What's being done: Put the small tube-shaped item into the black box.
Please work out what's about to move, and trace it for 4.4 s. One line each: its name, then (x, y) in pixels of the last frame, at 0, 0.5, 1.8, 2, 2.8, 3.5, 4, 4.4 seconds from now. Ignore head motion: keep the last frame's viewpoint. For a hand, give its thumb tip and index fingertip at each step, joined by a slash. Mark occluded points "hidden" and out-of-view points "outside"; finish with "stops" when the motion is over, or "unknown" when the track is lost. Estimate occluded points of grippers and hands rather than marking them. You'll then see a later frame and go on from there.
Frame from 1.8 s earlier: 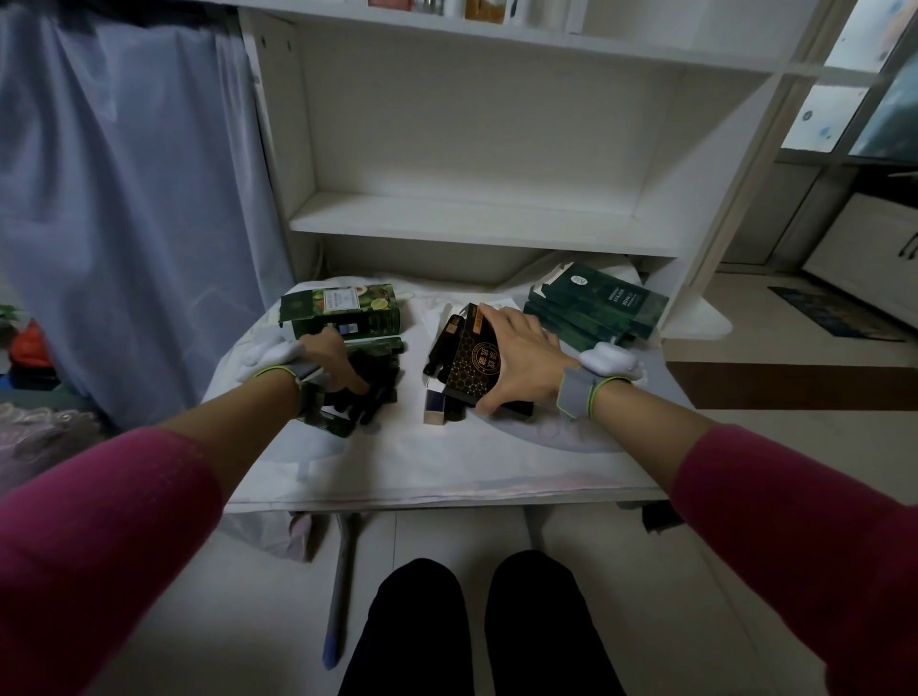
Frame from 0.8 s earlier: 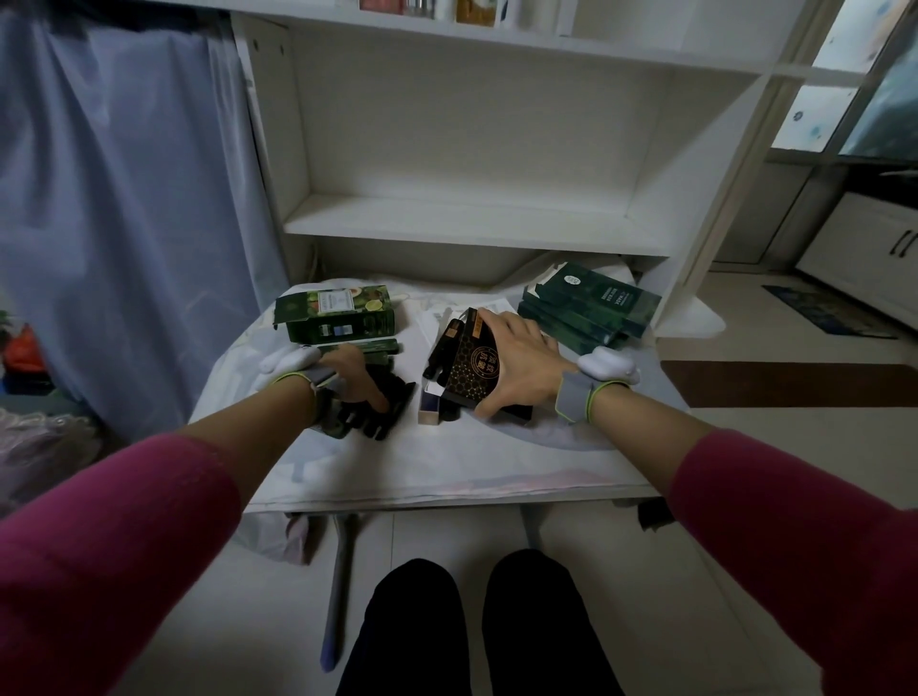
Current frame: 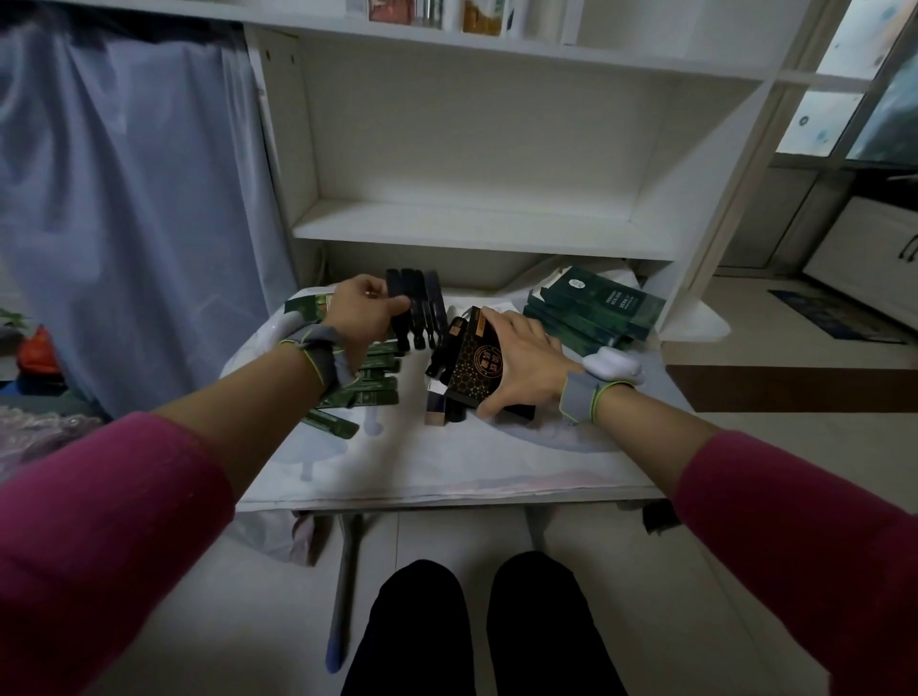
black box with gold pattern: (482, 364) (474, 366) (456, 317) (481, 328) (405, 329) (398, 333) (404, 328) (413, 322)
bunch of black stick sachets: (415, 307) (433, 349) hidden hidden hidden hidden hidden hidden
single black stick sachet: hidden hidden hidden hidden (280, 379) (279, 381) (368, 295) hidden
left hand: (405, 301)/(392, 298) (436, 338)/(421, 324) (409, 288)/(418, 288) (389, 304)/(392, 311) (285, 343)/(297, 348) (291, 354)/(294, 352) (366, 306)/(359, 298) (388, 309)/(391, 309)
right hand: (477, 412)/(483, 305) (469, 416)/(472, 307) (446, 366)/(467, 259) (469, 369)/(500, 276) (405, 376)/(418, 276) (397, 380)/(411, 281) (395, 377)/(413, 277) (401, 373)/(427, 268)

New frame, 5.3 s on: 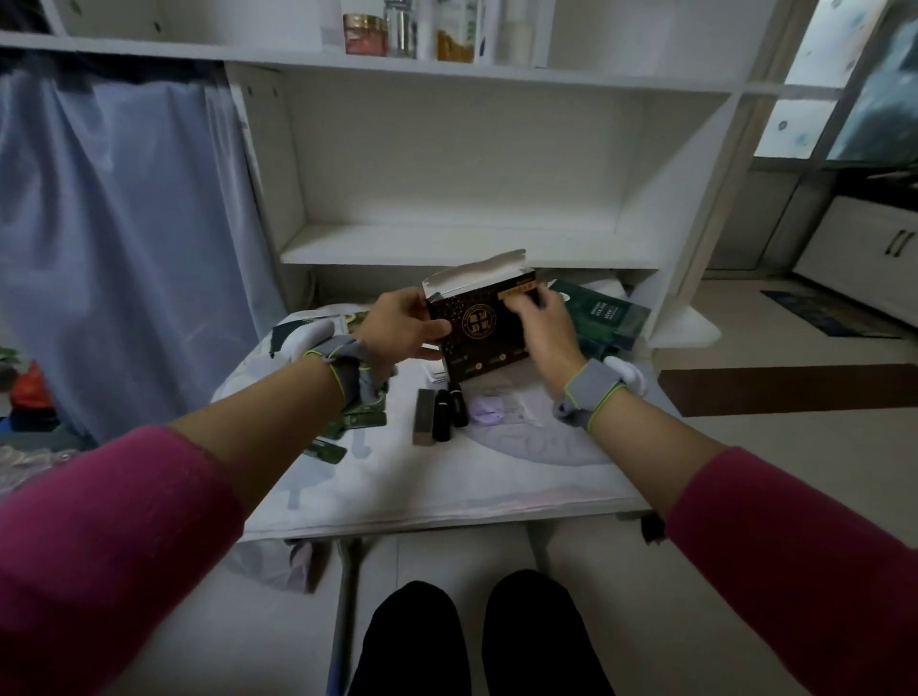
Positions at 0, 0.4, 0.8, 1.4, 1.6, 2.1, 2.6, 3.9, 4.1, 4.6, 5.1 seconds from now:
black box with gold pattern: (482, 324) (536, 355) (536, 373) (544, 368) (539, 365) (538, 365) (538, 366) (573, 411) (569, 412) (555, 401) (555, 401)
left hand: (446, 329)/(443, 316) (486, 351)/(490, 331) (491, 329)/(497, 343) (514, 331)/(516, 327) (506, 334)/(509, 327) (504, 328)/(509, 327) (505, 345)/(513, 322) (540, 406)/(522, 372) (537, 407)/(520, 376) (513, 383)/(499, 360) (431, 368)/(419, 352)
right hand: (499, 294)/(520, 297) (585, 315)/(565, 341) (571, 342)/(560, 354) (577, 333)/(568, 320) (569, 333)/(564, 323) (557, 328)/(557, 330) (563, 332)/(552, 328) (581, 366)/(602, 372) (577, 370)/(597, 378) (569, 352)/(588, 361) (486, 336)/(507, 341)

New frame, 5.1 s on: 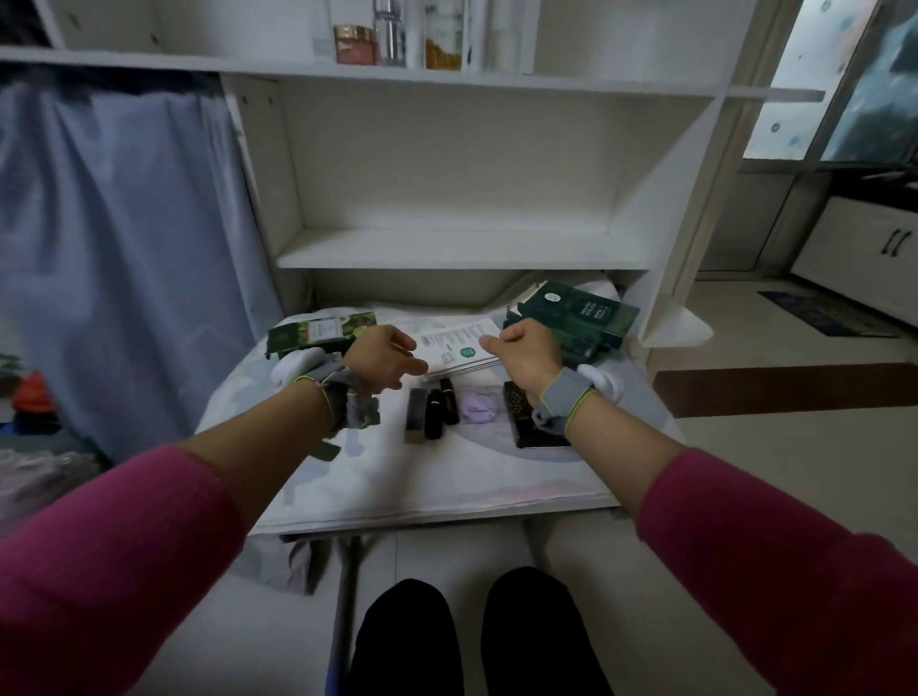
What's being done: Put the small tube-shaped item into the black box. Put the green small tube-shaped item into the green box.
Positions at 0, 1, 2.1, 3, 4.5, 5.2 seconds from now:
green carton with white label: (321, 336) (323, 341) (368, 309) (412, 307) (411, 331) (416, 329)
first bunch of green stick sachets: (342, 374) (342, 374) (342, 374) (367, 370) (341, 240) hidden
left hand: (426, 368)/(414, 352) (292, 344)/(286, 336) (304, 307)/(313, 319) (356, 389)/(356, 373) (348, 214)/(374, 225) (376, 239)/(392, 252)
right hand: (479, 336)/(500, 341) (329, 346)/(347, 315) (355, 333)/(363, 284) (396, 333)/(409, 283) (404, 338)/(406, 299) (403, 333)/(418, 296)

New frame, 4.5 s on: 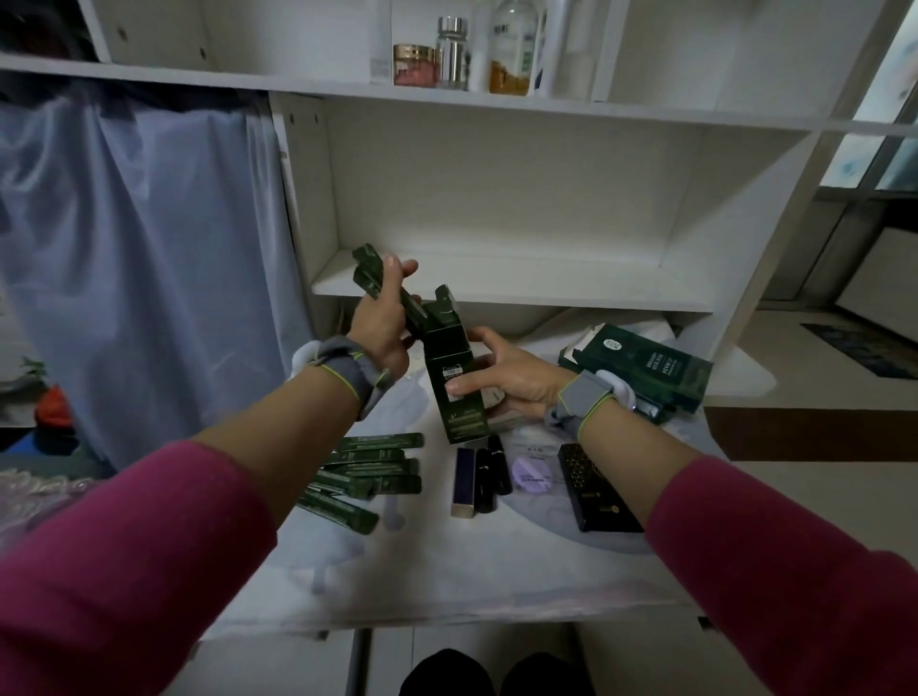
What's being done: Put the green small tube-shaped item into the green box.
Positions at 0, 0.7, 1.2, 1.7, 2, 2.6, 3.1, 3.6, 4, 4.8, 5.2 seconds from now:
green carton with white label: (456, 382) (461, 380) (470, 366) (473, 372) (476, 372) (472, 374) (455, 389) (454, 383) (456, 384) (453, 378) (450, 386)
second bunch of green stick sachets: (379, 452) (379, 452) (379, 452) (395, 457) (402, 452) (375, 350) (377, 282) (402, 284) (413, 292) hidden hidden
left hand: (398, 256)/(424, 266) (428, 285)/(442, 296) (379, 456)/(393, 419) (377, 470)/(383, 442) (391, 463)/(384, 449) (406, 341)/(397, 349) (380, 243)/(400, 270) (422, 269)/(438, 293) (434, 272)/(443, 294) (384, 465)/(383, 447) (323, 521)/(346, 465)
right hand: (452, 395)/(453, 346) (450, 390)/(465, 343) (452, 370)/(483, 330) (454, 379)/(485, 338) (458, 379)/(491, 338) (454, 381)/(483, 340) (445, 401)/(455, 353) (448, 392)/(457, 346) (444, 395)/(457, 348) (435, 378)/(468, 343) (433, 390)/(469, 350)

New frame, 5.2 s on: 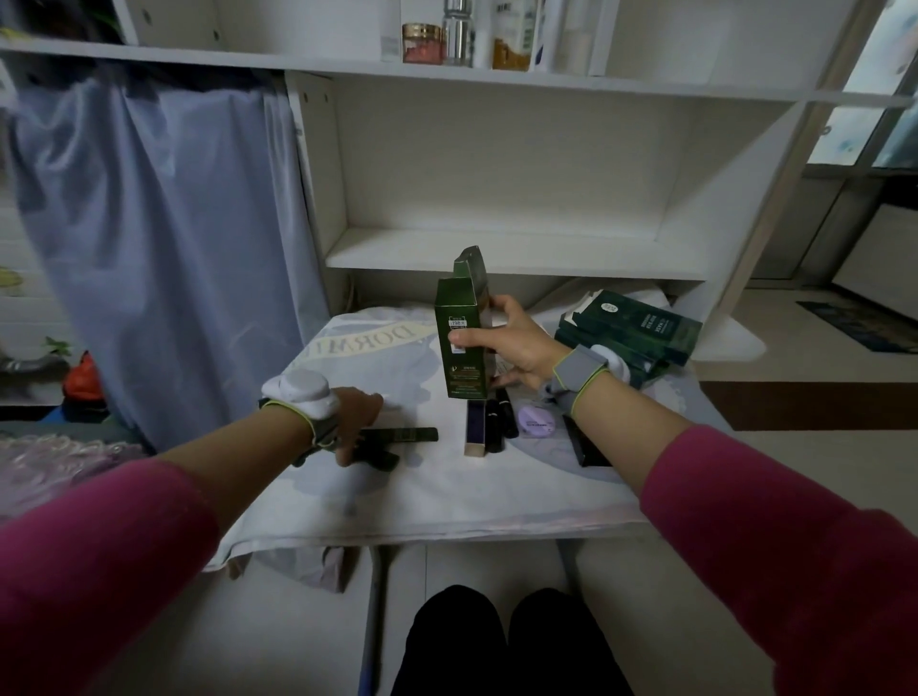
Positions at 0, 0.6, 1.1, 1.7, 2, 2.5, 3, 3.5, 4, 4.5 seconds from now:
green carton with white label: (463, 337) (468, 339) (477, 335) (484, 333) (478, 336) (463, 356) (463, 358) (465, 354) (472, 347) (431, 354)
third bunch of green stick sachets: (372, 446) (373, 433) (408, 425) (396, 413) (391, 352) (403, 254) (431, 254) (440, 257) hidden hidden
left hand: (351, 458)/(369, 413) (371, 434)/(368, 424) (414, 433)/(413, 409) (418, 426)/(405, 424) (426, 342)/(414, 358) (406, 206)/(417, 238) (439, 228)/(457, 263) (449, 245)/(465, 272) (462, 255)/(482, 285) (406, 307)/(404, 295)
right hand: (449, 338)/(479, 307) (452, 339)/(483, 308) (466, 335)/(494, 307) (473, 332)/(502, 304) (464, 334)/(494, 306) (454, 364)/(466, 323) (457, 366)/(462, 330) (460, 362)/(468, 324) (462, 350)/(476, 310) (449, 351)/(439, 330)

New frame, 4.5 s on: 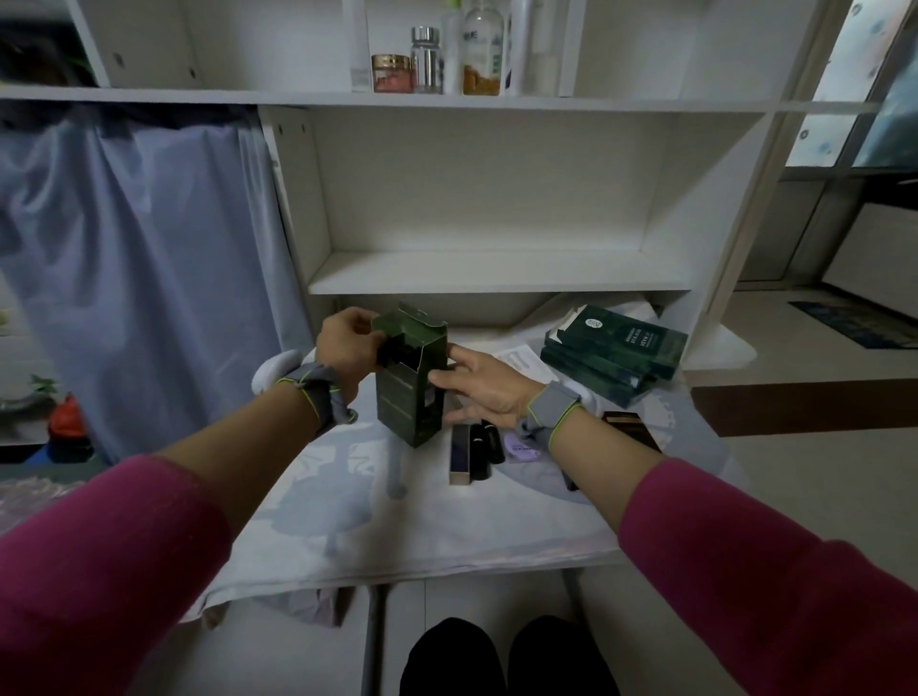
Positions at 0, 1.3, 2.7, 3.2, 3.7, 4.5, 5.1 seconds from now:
green carton with white label: (410, 382) (419, 402) (415, 405) (416, 406) (416, 407) (412, 404) (413, 420)
left hand: (383, 335)/(381, 323) (397, 335)/(390, 369) (397, 370)/(402, 347) (394, 367)/(402, 353) (398, 379)/(405, 353) (404, 380)/(397, 389) (399, 378)/(400, 416)
right hand: (428, 379)/(418, 357) (423, 358)/(448, 361) (432, 372)/(421, 351) (429, 365)/(419, 361) (431, 376)/(421, 366) (422, 389)/(426, 381) (457, 377)/(463, 393)

